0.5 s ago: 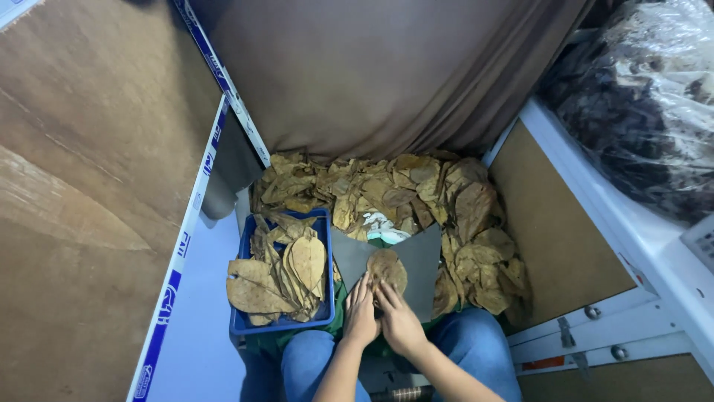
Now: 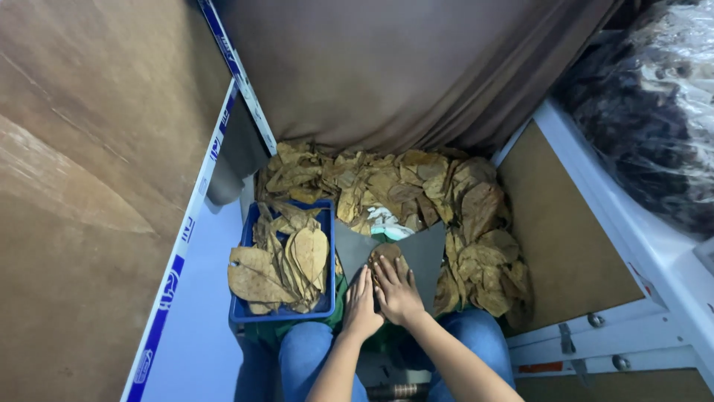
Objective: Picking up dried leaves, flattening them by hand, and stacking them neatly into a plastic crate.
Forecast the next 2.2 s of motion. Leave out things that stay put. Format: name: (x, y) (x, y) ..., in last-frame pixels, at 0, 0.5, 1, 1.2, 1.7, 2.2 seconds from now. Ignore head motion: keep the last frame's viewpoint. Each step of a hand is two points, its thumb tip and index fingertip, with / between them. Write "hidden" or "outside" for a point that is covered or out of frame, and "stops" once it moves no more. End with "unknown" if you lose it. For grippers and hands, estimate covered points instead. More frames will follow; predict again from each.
tan oval dried leaf: (386, 266) (386, 272) (396, 269) (390, 263) (286, 260) (291, 262)
dark brown crumpled leaf: hidden (408, 263) (425, 267) stops
left hand: (384, 305)/(371, 269) (390, 303)/(373, 271) (385, 300)/(385, 282) (387, 302)/(378, 273) (385, 303)/(377, 273) (391, 286)/(378, 260)
right hand: (373, 287)/(374, 263) (398, 262)/(394, 241) (391, 305)/(391, 274) (394, 284)/(384, 264) (317, 293)/(285, 268) (406, 206)/(396, 181)

